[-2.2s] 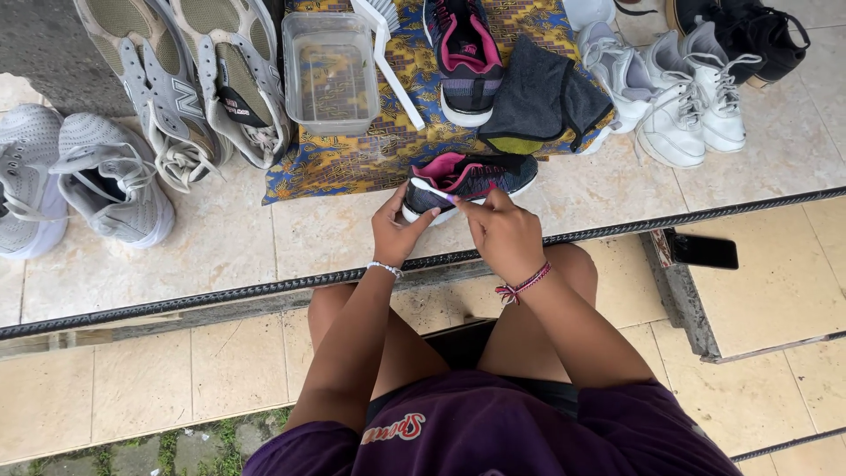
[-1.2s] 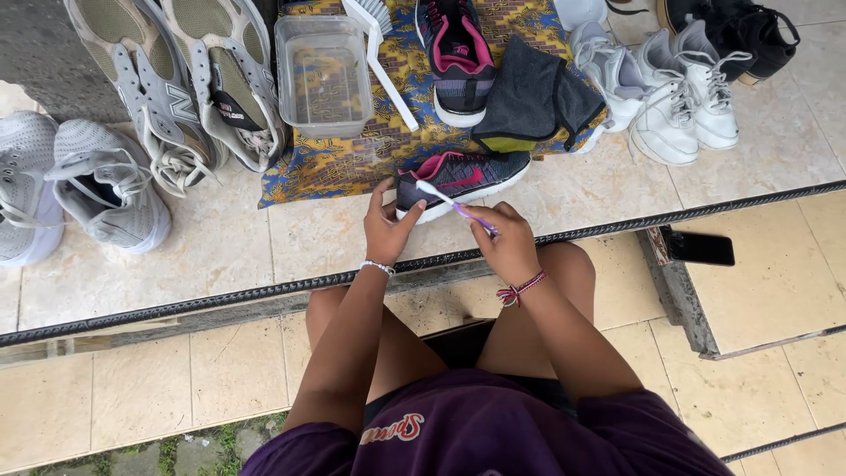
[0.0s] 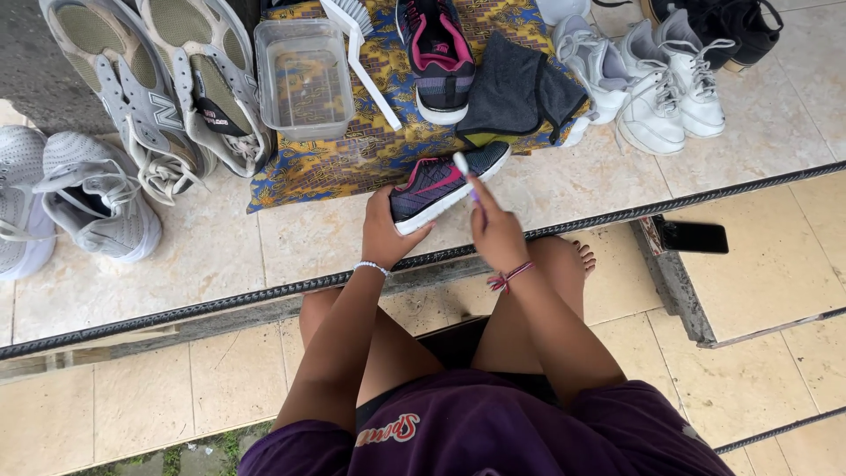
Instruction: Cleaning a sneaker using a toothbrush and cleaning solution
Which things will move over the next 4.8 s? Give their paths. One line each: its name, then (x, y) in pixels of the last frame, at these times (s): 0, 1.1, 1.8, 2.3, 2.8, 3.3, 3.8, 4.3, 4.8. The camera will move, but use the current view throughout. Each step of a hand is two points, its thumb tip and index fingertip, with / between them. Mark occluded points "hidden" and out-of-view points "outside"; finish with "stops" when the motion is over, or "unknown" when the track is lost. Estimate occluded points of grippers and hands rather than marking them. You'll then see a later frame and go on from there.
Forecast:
purple and white toothbrush: (472, 189) (508, 179) (499, 179) (443, 194) (428, 219) (422, 233) (481, 196) (511, 184) (430, 223)
right hand: (479, 208)/(467, 175) (507, 203)/(507, 163) (500, 202)/(498, 164) (451, 219)/(439, 182) (437, 246)/(418, 211) (437, 248)/(415, 220) (489, 222)/(476, 181) (510, 204)/(509, 165) (446, 248)/(423, 212)

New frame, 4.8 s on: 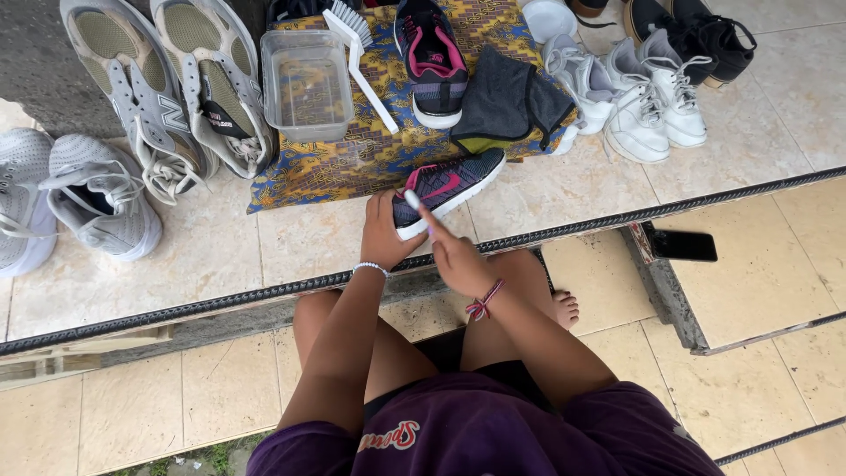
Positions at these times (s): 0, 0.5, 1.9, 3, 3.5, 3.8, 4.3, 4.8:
purple and white toothbrush: (426, 219) (424, 224) (510, 176) (423, 228) (446, 192) (472, 187) (495, 189) (477, 204)
left hand: (428, 231)/(398, 195) (425, 228)/(395, 192) (431, 230)/(400, 193) (427, 228)/(397, 193) (427, 227)/(393, 192) (428, 229)/(394, 192) (422, 233)/(420, 204) (433, 230)/(421, 211)
right hand: (441, 244)/(419, 209) (435, 251)/(416, 214) (510, 195)/(511, 159) (435, 251)/(416, 219) (453, 213)/(442, 182) (474, 209)/(464, 174) (494, 206)/(489, 173) (483, 224)/(469, 192)

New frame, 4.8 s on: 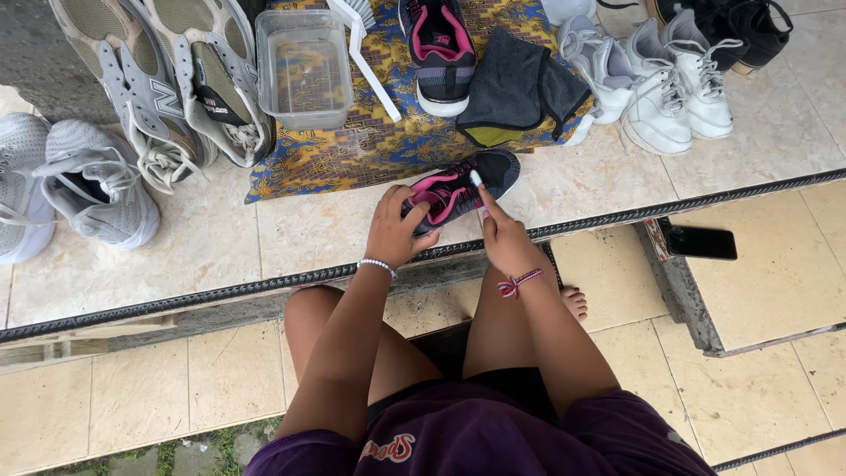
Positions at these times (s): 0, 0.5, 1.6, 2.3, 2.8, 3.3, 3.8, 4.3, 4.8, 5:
dark sneaker with pink swoosh: (459, 189) (455, 190) (449, 181) (444, 187) (422, 173) (438, 160) (432, 166) (440, 174) stops
purple and white toothbrush: (486, 200) (502, 192) (480, 183) (462, 169) (360, 93) (329, 81) (418, 164) (420, 219) (496, 177) (465, 192)
left hand: (440, 225)/(427, 206) (430, 225)/(418, 207) (414, 208)/(400, 171) (417, 207)/(382, 169) (417, 197)/(373, 162) (402, 186)/(374, 162) (406, 188)/(392, 159) (411, 196)/(396, 165) (422, 203)/(398, 171) (423, 202)/(392, 168)
right hand: (492, 221)/(478, 186) (503, 213)/(494, 178) (465, 209)/(477, 171) (465, 184)/(455, 157) (391, 110)/(383, 97) (349, 93)/(342, 92) (440, 191)/(420, 167) (434, 235)/(420, 221) (498, 198)/(494, 179) (471, 212)/(461, 195)

